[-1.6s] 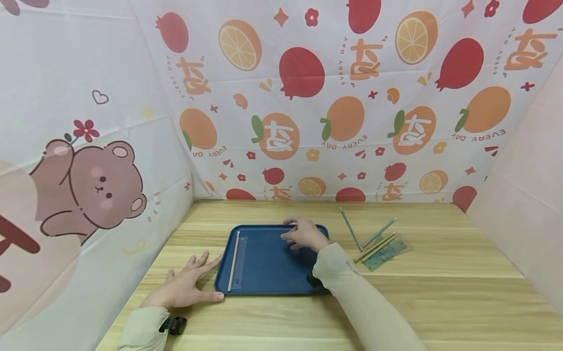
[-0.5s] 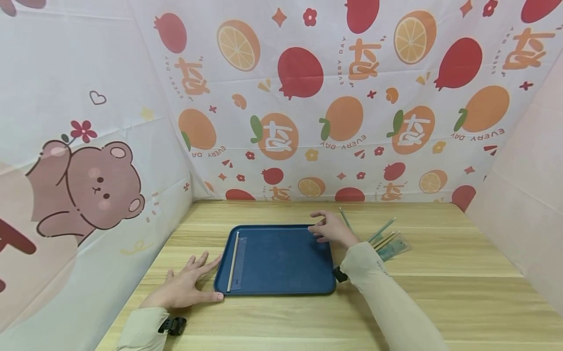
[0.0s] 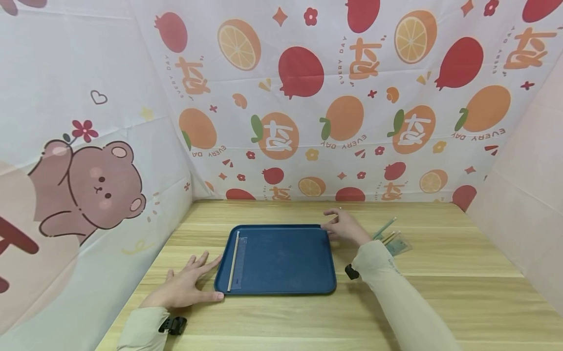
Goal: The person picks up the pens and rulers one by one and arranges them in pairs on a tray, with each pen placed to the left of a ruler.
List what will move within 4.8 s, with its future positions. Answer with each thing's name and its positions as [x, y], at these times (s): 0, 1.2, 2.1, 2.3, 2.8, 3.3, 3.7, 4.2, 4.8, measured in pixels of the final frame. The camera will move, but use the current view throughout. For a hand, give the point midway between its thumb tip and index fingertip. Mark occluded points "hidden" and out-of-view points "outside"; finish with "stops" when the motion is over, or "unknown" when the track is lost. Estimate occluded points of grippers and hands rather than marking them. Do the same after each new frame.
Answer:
right hand: [308, 221] [327, 221] [333, 223] stops

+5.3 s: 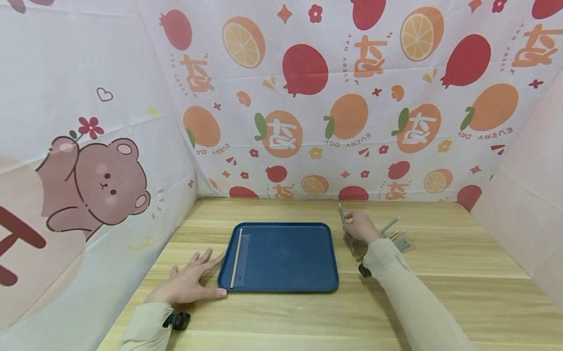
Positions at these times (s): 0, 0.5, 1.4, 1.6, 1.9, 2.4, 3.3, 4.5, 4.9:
teal pencil: [347, 230] [340, 234] [321, 238] [318, 239] [312, 242] [306, 244] [287, 251] [268, 254] [263, 255]
right hand: [331, 223] [325, 225] [306, 229] [303, 229] [297, 230] [290, 232] [272, 240] [253, 244] [247, 245]

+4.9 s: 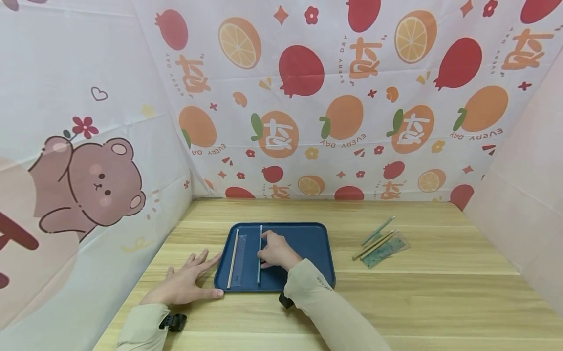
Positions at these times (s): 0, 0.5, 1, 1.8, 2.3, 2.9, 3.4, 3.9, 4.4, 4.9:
teal pencil: [259, 255] [253, 258] stops
right hand: [243, 246] [236, 248] [232, 249] [229, 252] [232, 252] [243, 253] [259, 250] [276, 247] [294, 245] [311, 240]

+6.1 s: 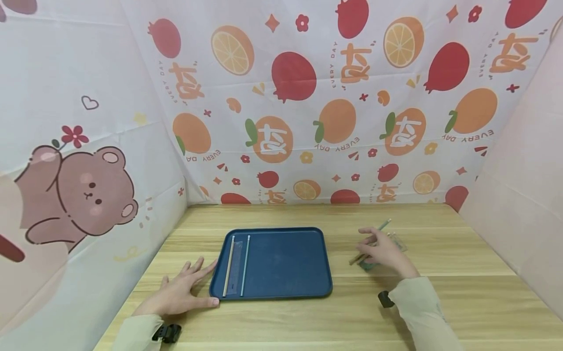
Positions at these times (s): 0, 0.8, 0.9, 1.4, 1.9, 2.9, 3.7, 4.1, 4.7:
right hand: [344, 239] [371, 238] [373, 238] [385, 241] [387, 245] [385, 247] [382, 245] stops

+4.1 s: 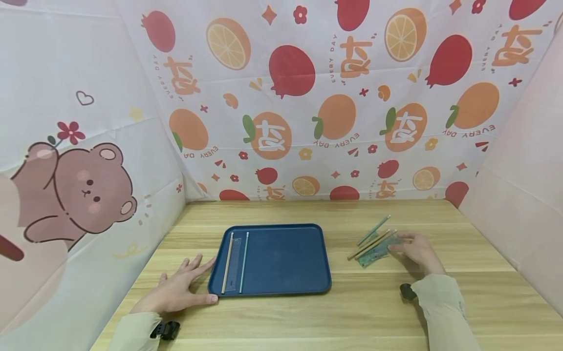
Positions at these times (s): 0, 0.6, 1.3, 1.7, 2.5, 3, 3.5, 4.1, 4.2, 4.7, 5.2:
clear triangle ruler: [391, 242] [391, 240] [390, 237] [386, 236] [373, 235] [363, 235] [345, 237] [321, 239] [317, 240] [302, 243] [287, 247]
right hand: [380, 241] [381, 238] [381, 232] [376, 230] [361, 226] [347, 224] [330, 223] [309, 226] [305, 227] [289, 233] [271, 239]

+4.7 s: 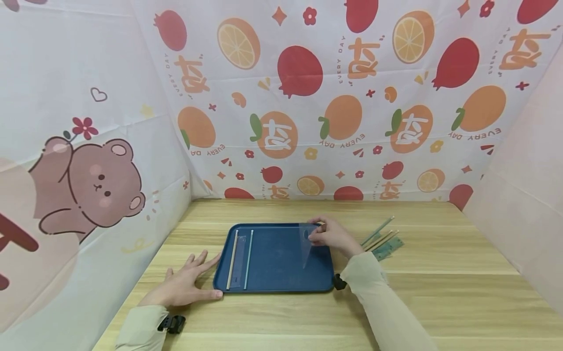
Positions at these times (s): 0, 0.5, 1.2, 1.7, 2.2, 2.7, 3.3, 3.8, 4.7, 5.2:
clear triangle ruler: [307, 241] [291, 245] [276, 250] [268, 253] [264, 254] [259, 256] stops
right hand: [294, 231] [276, 236] [260, 242] [254, 247] [252, 248] [247, 251] [244, 253] [243, 253] [261, 239] [278, 234]

